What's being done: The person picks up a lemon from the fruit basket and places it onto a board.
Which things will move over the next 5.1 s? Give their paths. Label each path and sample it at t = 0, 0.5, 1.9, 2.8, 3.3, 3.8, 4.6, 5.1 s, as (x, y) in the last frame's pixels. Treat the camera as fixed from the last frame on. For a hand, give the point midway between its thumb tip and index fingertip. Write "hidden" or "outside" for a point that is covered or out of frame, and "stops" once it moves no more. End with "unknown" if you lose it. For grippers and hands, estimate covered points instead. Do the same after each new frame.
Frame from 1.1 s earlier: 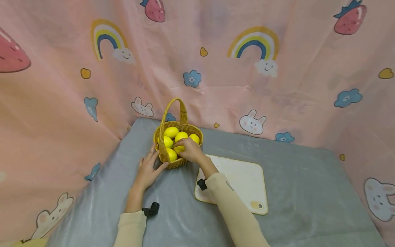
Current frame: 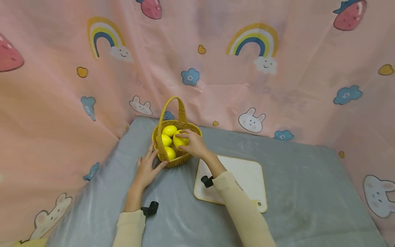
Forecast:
yellow lemon: (180, 141) (207, 143) (256, 169) stops
right hand: (183, 141) (208, 141) (259, 163) (259, 160) (247, 148) (216, 137) (192, 141) (190, 142)

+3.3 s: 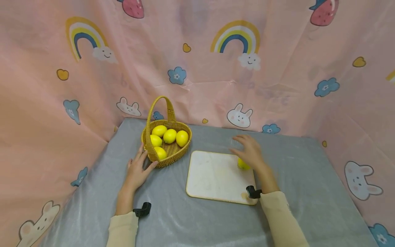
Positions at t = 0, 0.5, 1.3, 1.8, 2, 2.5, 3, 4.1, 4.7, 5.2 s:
yellow lemon: (182, 138) (182, 138) (181, 138) (180, 139) (179, 140) (178, 142) (177, 143) (176, 144) (179, 135) (201, 132)
right hand: (236, 143) (206, 134) (182, 139) (180, 141) (181, 141) (181, 144) (181, 143) (179, 144) (181, 135) (202, 134)

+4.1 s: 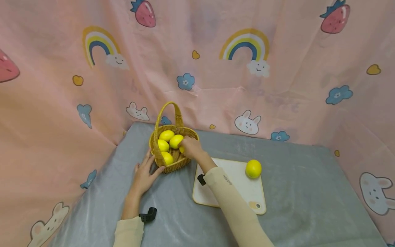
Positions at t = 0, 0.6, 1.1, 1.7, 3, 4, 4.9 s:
yellow lemon: (183, 149) (186, 140) (208, 139) (227, 153) (224, 166) stops
right hand: (186, 149) (188, 140) (210, 141) (229, 156) (230, 165) (226, 155) (203, 145)

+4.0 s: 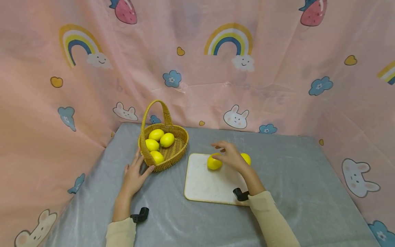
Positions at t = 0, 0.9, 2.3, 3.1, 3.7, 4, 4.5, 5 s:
yellow lemon: (157, 158) (157, 158) (157, 158) (156, 156) (155, 155) (156, 155) (156, 152) (165, 143)
right hand: (216, 151) (192, 142) (163, 150) (159, 155) (158, 156) (157, 156) (158, 152) (168, 140)

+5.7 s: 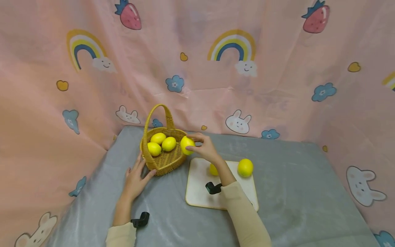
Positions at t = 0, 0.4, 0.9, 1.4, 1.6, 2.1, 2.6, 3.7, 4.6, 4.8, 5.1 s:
yellow lemon: (188, 145) (193, 148) (196, 154) (196, 160) stops
right hand: (192, 142) (198, 144) (200, 151) (198, 157) (197, 158) (197, 159) (198, 158) (173, 139) (167, 143) stops

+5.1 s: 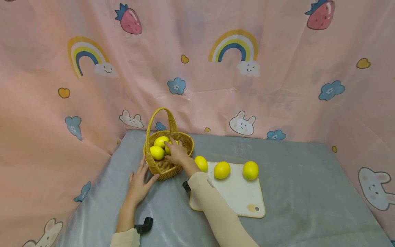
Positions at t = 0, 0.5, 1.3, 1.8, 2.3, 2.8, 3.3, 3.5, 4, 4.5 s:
yellow lemon: (170, 148) (169, 155) (169, 146) (195, 152) (228, 165) (238, 184) (241, 191) (242, 194) (241, 198) (241, 199)
right hand: (171, 149) (171, 156) (170, 145) (196, 152) (230, 165) (238, 184) (242, 191) (242, 194) (242, 197) (241, 197)

